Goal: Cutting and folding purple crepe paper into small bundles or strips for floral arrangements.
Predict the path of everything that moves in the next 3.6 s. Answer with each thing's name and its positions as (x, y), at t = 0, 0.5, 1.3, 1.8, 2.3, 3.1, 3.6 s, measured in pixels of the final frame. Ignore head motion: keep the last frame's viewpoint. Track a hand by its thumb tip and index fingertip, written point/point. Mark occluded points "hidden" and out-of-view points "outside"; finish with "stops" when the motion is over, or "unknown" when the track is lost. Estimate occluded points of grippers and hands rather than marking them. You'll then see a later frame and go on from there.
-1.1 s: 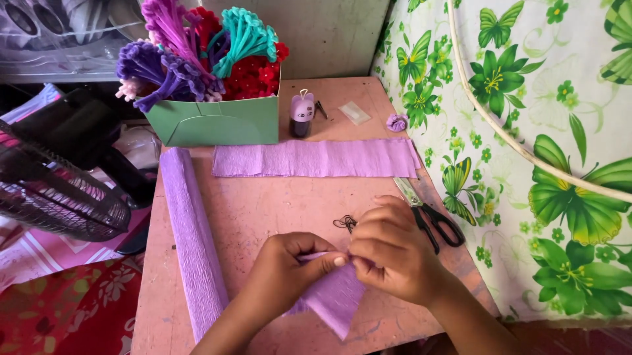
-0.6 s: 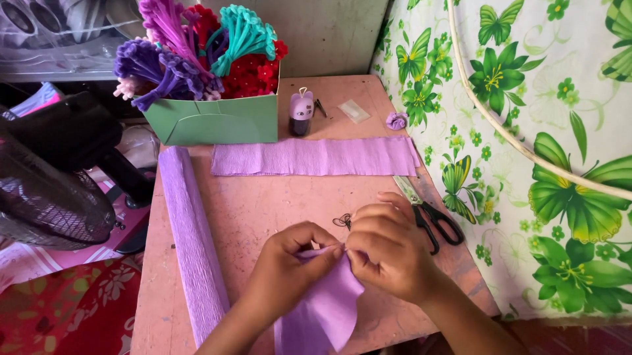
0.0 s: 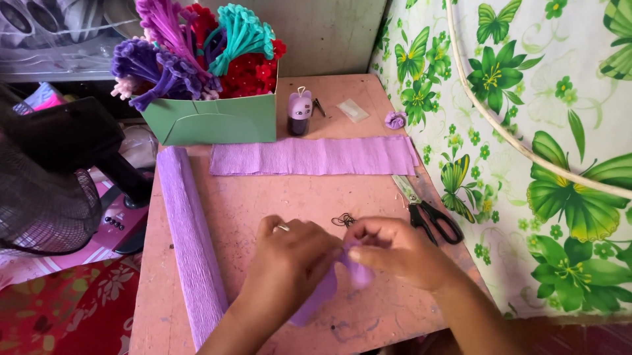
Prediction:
partly twisted purple crepe paper strip: (332, 275) (332, 279) (336, 283) (327, 284) (331, 288) (333, 304) (324, 292)
left hand: (336, 252)/(337, 254) (346, 262)/(334, 256) (339, 254)/(340, 254) (345, 253)/(335, 248) (343, 259)/(329, 268) (341, 262)/(345, 263) (344, 255)/(334, 247)
right hand: (351, 256)/(344, 252) (348, 250)/(350, 252) (347, 254)/(341, 256) (346, 259)/(341, 253) (345, 256)/(350, 254) (348, 259)/(346, 268) (358, 259)/(345, 237)

